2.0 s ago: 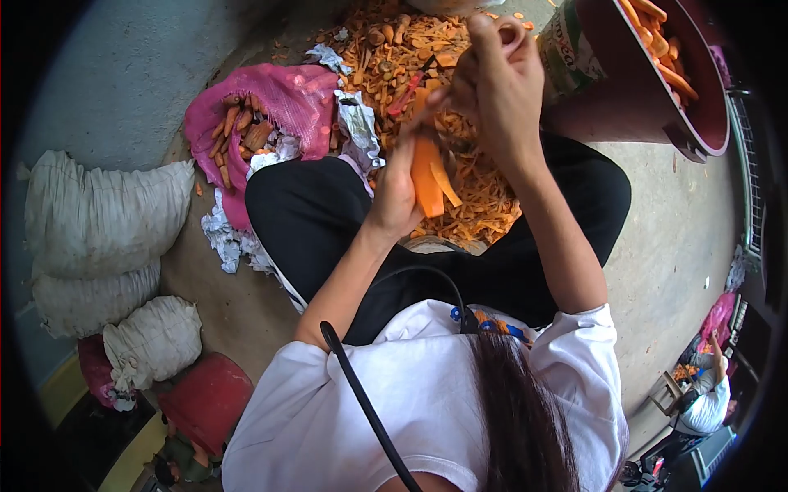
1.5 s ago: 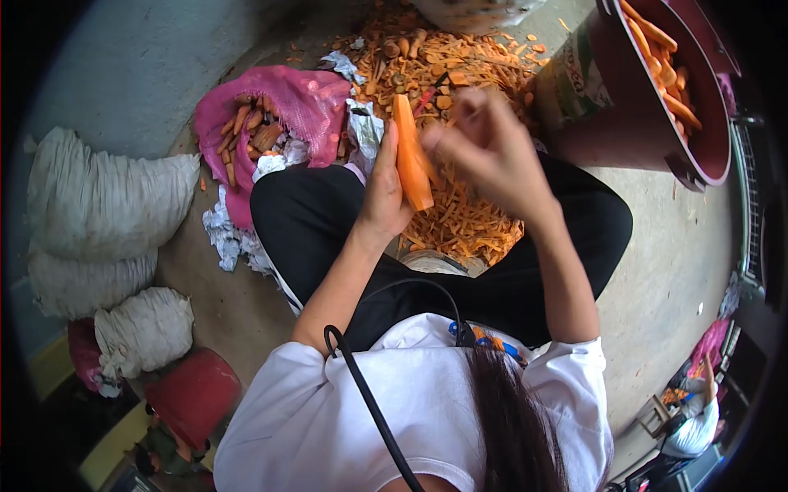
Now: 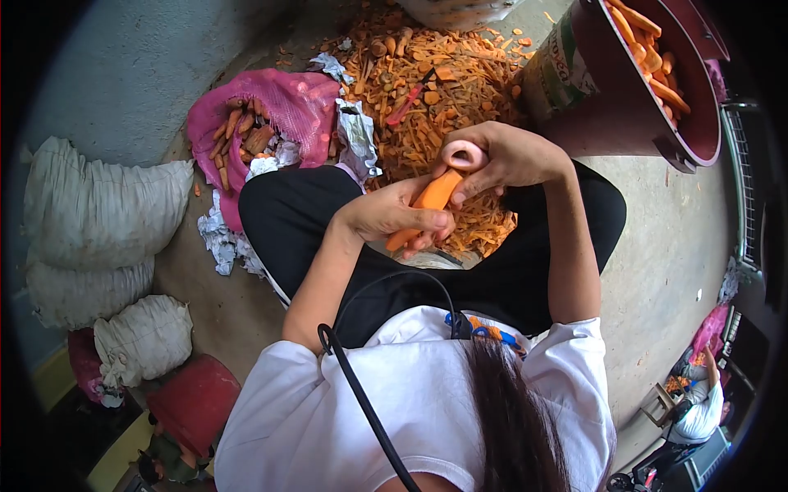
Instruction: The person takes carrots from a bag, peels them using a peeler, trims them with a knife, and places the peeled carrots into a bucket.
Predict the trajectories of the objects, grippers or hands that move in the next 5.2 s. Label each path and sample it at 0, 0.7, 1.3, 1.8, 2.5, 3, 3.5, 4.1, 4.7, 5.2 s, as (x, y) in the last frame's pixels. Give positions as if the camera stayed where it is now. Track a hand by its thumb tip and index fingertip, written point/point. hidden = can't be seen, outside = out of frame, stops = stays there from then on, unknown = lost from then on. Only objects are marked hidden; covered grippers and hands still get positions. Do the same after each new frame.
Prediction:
peeled orange carrot: (426, 207) (425, 164) (428, 172) (428, 177) (430, 170) stops
pink Y-shaped peeler: (453, 178) (474, 118) (443, 119) (443, 133) (492, 91) (453, 137) (504, 92) (475, 91) (496, 76) (513, 87)
left hand: (446, 217)/(458, 207) (452, 174)/(441, 179) (434, 182)/(416, 174) (437, 189)/(423, 176) (457, 189)/(441, 197) (455, 187)/(441, 196) (450, 191)/(443, 190) (448, 199)/(446, 193) (434, 191)/(435, 161) (441, 190)/(436, 160)
right hand: (457, 205)/(444, 175) (518, 49)/(483, 72) (462, 60)/(449, 78) (451, 67)/(443, 93) (509, 34)/(499, 61) (469, 54)/(459, 80) (538, 38)/(518, 53) (511, 38)/(495, 57) (526, 23)/(514, 39) (542, 28)/(528, 39)

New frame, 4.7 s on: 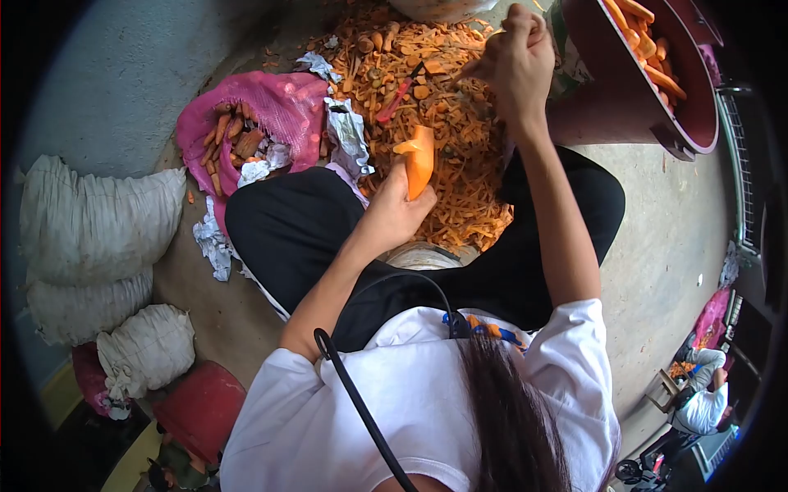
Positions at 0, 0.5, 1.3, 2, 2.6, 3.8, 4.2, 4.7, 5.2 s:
peeled orange carrot: (419, 166) (419, 167) (396, 170) (440, 223) (453, 238) (395, 194) (441, 197) hidden hidden
pink Y-shaped peeler: (485, 68) (503, 78) (499, 119) (506, 91) (534, 107) (476, 179) (487, 189) (644, 85) (472, 168)
left hand: (426, 190)/(425, 159) (433, 189)/(427, 157) (414, 185)/(414, 187) (461, 247)/(451, 245) (467, 267)/(453, 272) (417, 209)/(403, 201) (429, 242)/(416, 238) (270, 161)/(272, 163) (251, 119)/(251, 122)
right hand: (514, 10)/(503, 29) (532, 15)/(517, 27) (516, 65)/(502, 66) (554, 49)/(538, 65) (581, 70)/(565, 95) (430, 168)/(451, 162) (447, 154)/(450, 158) (649, 46)/(633, 39) (429, 127)/(439, 133)

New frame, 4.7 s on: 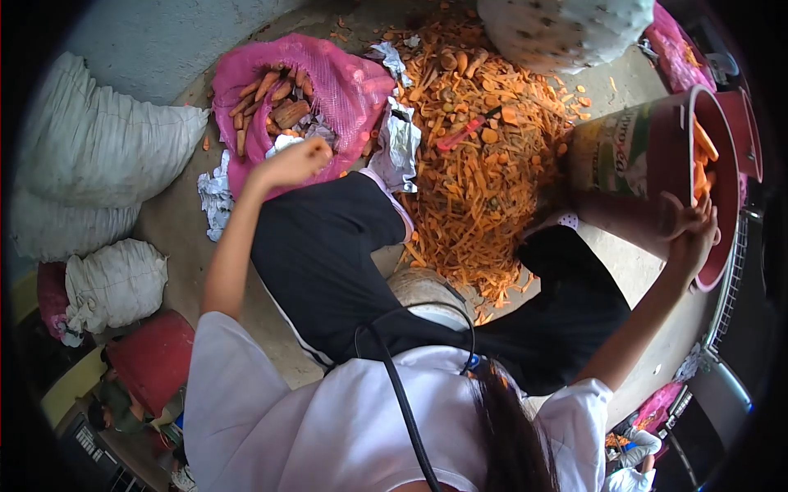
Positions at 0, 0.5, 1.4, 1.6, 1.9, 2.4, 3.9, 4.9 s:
thick tapered carrot: hidden hidden (307, 101) (409, 153) (467, 260) (473, 305) (449, 306) (405, 233)
pink Y-shaped peeler: (685, 221) (506, 223) (496, 173) stops
red-handled knife: (468, 129) (468, 129) (515, 158) (523, 191) (534, 261) (502, 305) (468, 307) (498, 235)
left hand: (329, 158)/(328, 159) (301, 87)/(298, 89) (315, 116)/(302, 92) (436, 176)/(423, 147) (488, 271)/(474, 253) (484, 308)/(473, 295) (452, 319)/(447, 294) (427, 237)/(410, 228)
right hand: (709, 209)/(700, 194) (490, 179)/(495, 186) (511, 151)/(515, 151) (514, 197)/(514, 189) (514, 286)/(531, 277) (464, 343)/(503, 321) (434, 357)/(483, 320) (477, 205)/(492, 199)

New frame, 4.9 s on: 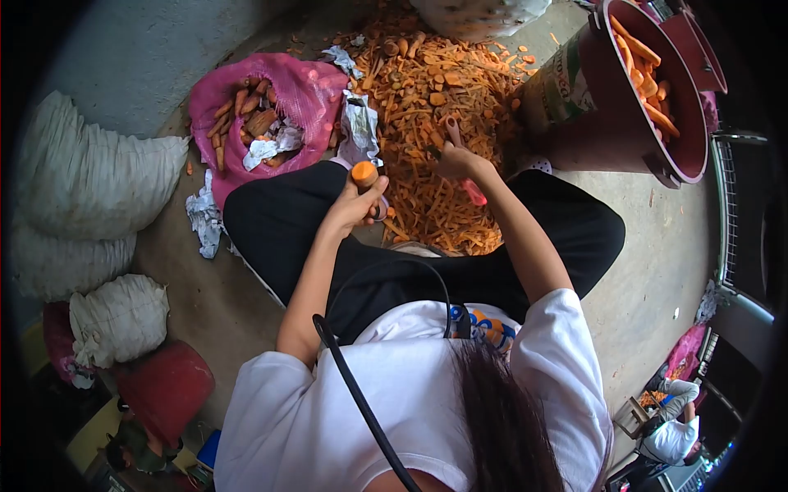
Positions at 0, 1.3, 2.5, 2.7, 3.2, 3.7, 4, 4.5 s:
thick tapered carrot: (367, 184) (398, 181) (408, 207) (407, 218) (389, 206) (407, 209) (411, 230) (413, 243)
pink Y-shaped peeler: (454, 134) (460, 142) (438, 179) (429, 171) (478, 100) (448, 198) (465, 149) (457, 126)
red-handled knife: (463, 181) (429, 137) stops
left hand: (386, 180)/(373, 182) (384, 166)/(407, 167) (389, 196)/(416, 192) (388, 197)/(416, 199) (373, 187)/(400, 183) (394, 202)/(414, 200) (393, 215)/(426, 209) (390, 230)/(427, 234)
right hand: (434, 153)/(448, 149) (472, 110)/(469, 119) (457, 148)/(459, 164) (439, 138)/(443, 150) (473, 72)/(477, 80) (477, 180)/(475, 177) (493, 125)/(495, 139) (474, 108)/(480, 120)

